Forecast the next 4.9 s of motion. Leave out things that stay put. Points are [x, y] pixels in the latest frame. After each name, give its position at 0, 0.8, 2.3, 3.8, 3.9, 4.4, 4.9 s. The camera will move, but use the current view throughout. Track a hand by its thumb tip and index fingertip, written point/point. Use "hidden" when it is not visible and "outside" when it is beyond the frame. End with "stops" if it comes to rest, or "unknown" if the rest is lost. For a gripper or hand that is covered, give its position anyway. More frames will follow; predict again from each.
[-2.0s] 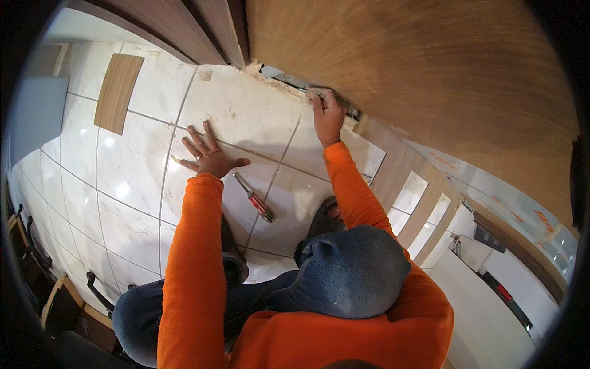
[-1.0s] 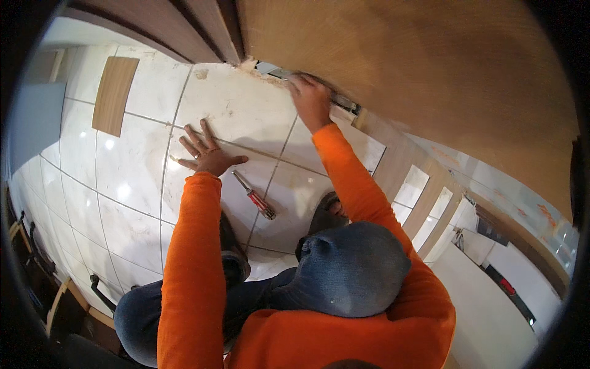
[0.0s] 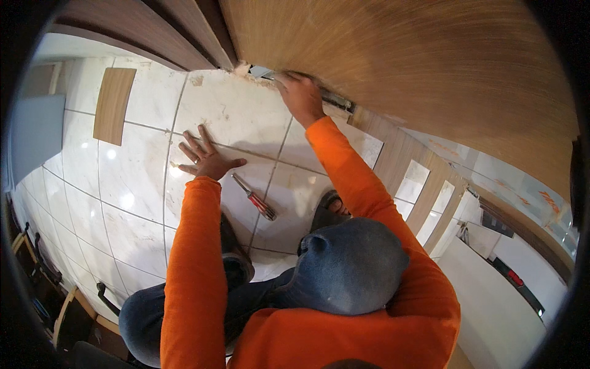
small grey sanding block: [277, 76] [279, 74] [361, 116] [351, 112] [338, 105] [362, 117] [339, 103]
right hand: [281, 85]/[284, 79] [285, 79]/[287, 78] [362, 119]/[360, 114] [346, 114]/[346, 107] [336, 111]/[336, 104] [357, 117]/[354, 114] [336, 108]/[337, 101]

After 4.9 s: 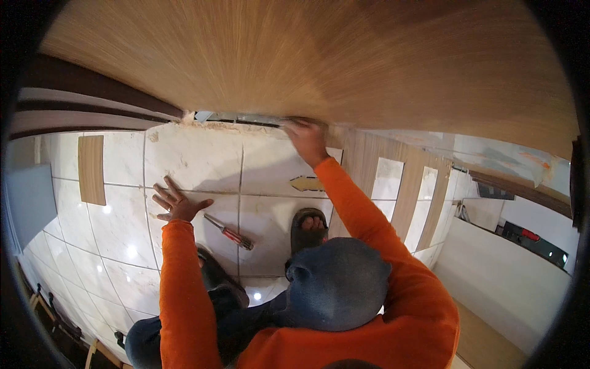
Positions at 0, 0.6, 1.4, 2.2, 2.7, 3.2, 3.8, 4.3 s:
small grey sanding block: [288, 123] [298, 124] [311, 127] [303, 127] [316, 131] [303, 126] [308, 132] [315, 130]
right hand: [285, 129]/[285, 121] [291, 128]/[292, 123] [308, 129]/[304, 124] [298, 130]/[297, 125] [310, 133]/[308, 130] [297, 127]/[298, 123] [301, 134]/[302, 130] [309, 131]/[309, 126]

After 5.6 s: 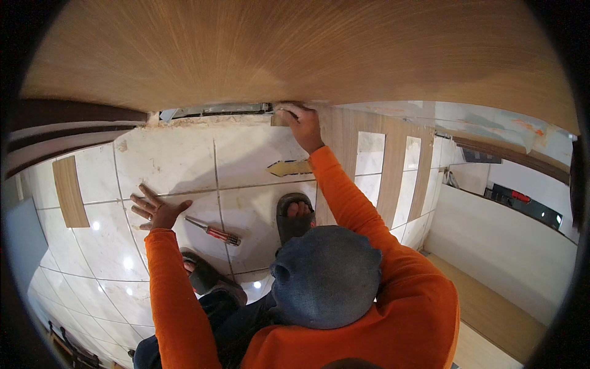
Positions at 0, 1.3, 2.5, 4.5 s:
small grey sanding block: [285, 110] [286, 110] [263, 109] [286, 108]
right hand: [282, 112]/[279, 107] [285, 112]/[280, 109] [263, 118]/[259, 113] [283, 111]/[279, 106]

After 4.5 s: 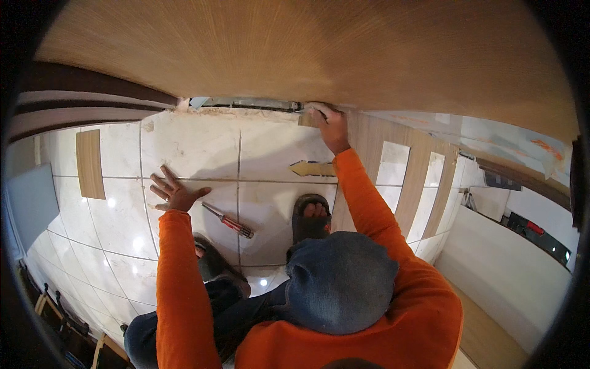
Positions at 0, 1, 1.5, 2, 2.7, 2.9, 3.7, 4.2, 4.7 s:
small grey sanding block: [314, 109] [311, 108] [307, 111] [304, 113] [293, 105] [312, 109] [307, 112] [306, 112] [278, 107]
right hand: [311, 112]/[308, 107] [306, 114]/[304, 108] [305, 113]/[303, 108] [306, 117]/[302, 111] [288, 111]/[287, 105] [309, 112]/[307, 108] [310, 118]/[304, 111] [308, 117]/[303, 111] [278, 120]/[279, 119]

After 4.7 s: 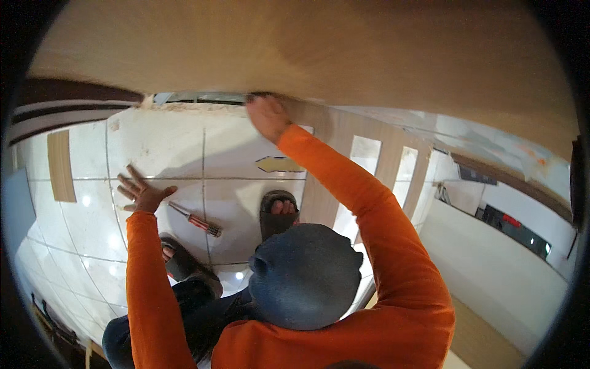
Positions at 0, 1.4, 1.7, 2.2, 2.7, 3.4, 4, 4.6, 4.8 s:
small grey sanding block: [250, 99] [282, 106] [285, 103] [280, 102] [240, 102] [282, 107] [278, 102] [240, 98] [259, 91]
right hand: [248, 112]/[250, 110] [281, 108]/[281, 103] [282, 106]/[283, 101] [278, 106]/[276, 100] [247, 111]/[248, 110] [279, 109]/[278, 103] [278, 108]/[274, 101] [250, 107]/[253, 106] [260, 102]/[260, 100]

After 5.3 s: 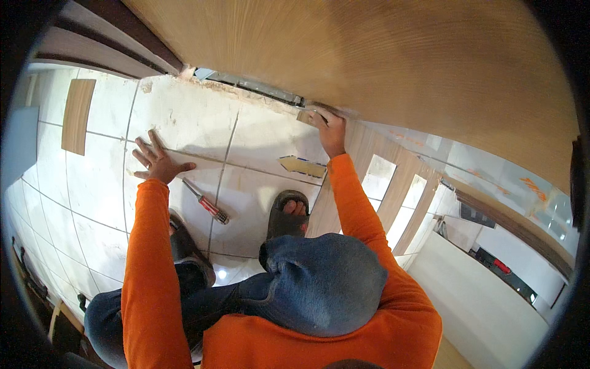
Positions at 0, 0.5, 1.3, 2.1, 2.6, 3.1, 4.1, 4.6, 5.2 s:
small grey sanding block: [315, 112] [304, 105] [314, 109] [299, 108] [269, 93] [305, 107] [303, 106] [270, 90] [315, 110]
right hand: [314, 114]/[311, 108] [299, 108]/[298, 101] [310, 109]/[310, 104] [298, 111]/[298, 106] [268, 109]/[269, 108] [304, 107]/[304, 104] [302, 110]/[301, 103] [275, 105]/[277, 104] [312, 109]/[313, 105]

